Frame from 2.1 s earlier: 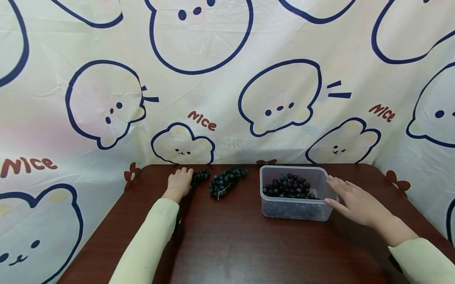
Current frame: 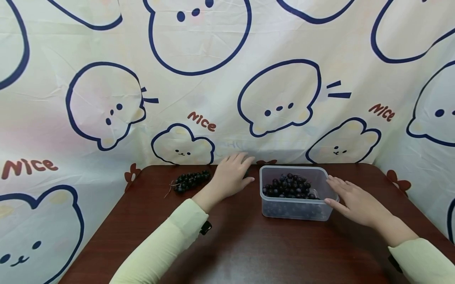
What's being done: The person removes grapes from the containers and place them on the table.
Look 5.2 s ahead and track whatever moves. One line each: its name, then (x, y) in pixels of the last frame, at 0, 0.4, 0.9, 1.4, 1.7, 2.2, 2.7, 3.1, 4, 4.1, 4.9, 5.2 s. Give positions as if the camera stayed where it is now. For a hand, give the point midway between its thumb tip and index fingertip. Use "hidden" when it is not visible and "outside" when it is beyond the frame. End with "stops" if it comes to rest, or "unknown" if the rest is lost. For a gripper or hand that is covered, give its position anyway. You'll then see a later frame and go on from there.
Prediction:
left hand: (250, 169) (271, 176) (286, 184) (290, 191) (289, 194) (290, 197) (291, 201) (290, 202) (290, 201) stops

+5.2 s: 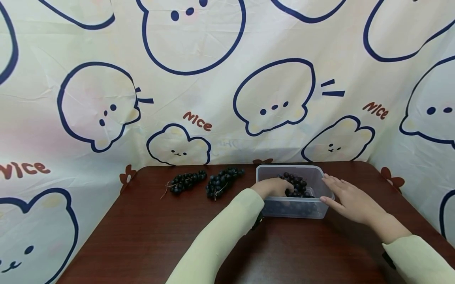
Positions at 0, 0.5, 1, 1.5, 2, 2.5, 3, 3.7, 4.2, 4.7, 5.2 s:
large dark grape bunch: (294, 195) (294, 193) (294, 191) (294, 190) (294, 190) (293, 188) (295, 187) (294, 183) (293, 180) (291, 176) (289, 173)
left hand: (289, 198) (287, 196) (288, 193) (287, 191) (285, 189) (285, 185) (286, 179) (288, 171) (291, 168) stops

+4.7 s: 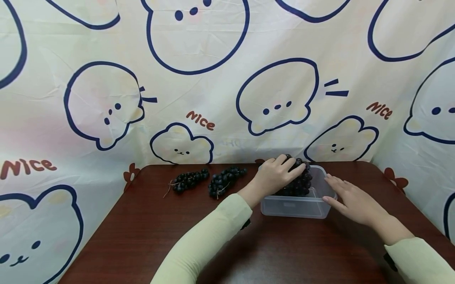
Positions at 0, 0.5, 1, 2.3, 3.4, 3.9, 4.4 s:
large dark grape bunch: (294, 175) (292, 172) (284, 167) (251, 157) (227, 173) (227, 181) (230, 193)
left hand: (295, 165) (295, 164) (290, 162) (252, 151) (227, 163) (227, 171) (232, 187)

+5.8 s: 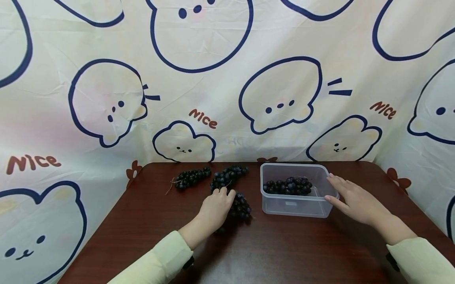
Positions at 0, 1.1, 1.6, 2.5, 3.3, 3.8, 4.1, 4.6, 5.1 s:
left hand: (224, 200) (224, 200) (224, 200) (224, 201) (235, 189) (248, 182) (256, 179) (273, 176) (286, 177)

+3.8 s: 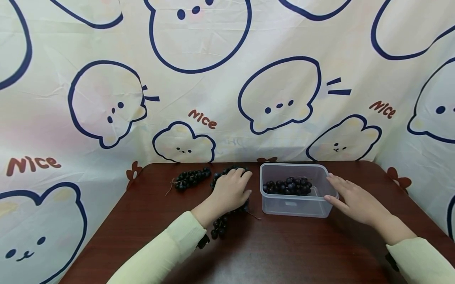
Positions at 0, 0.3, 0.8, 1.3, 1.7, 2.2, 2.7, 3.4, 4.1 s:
left hand: (247, 182) (256, 179) (273, 176) (285, 177) (291, 179) (292, 183) (290, 185) (283, 186) (282, 185)

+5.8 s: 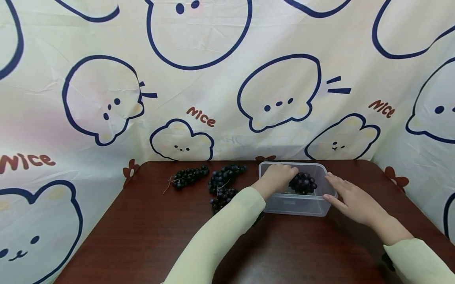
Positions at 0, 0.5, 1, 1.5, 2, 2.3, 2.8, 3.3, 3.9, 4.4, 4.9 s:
dark purple grape bunch: (299, 183) (299, 178) (301, 174) (302, 172) (302, 169) (302, 167) (299, 161) (287, 155) (260, 149) (233, 153) (208, 161)
left hand: (288, 178) (291, 172) (293, 165) (294, 162) (296, 158) (296, 155) (291, 148) (276, 143) (247, 136) (218, 141) (192, 153)

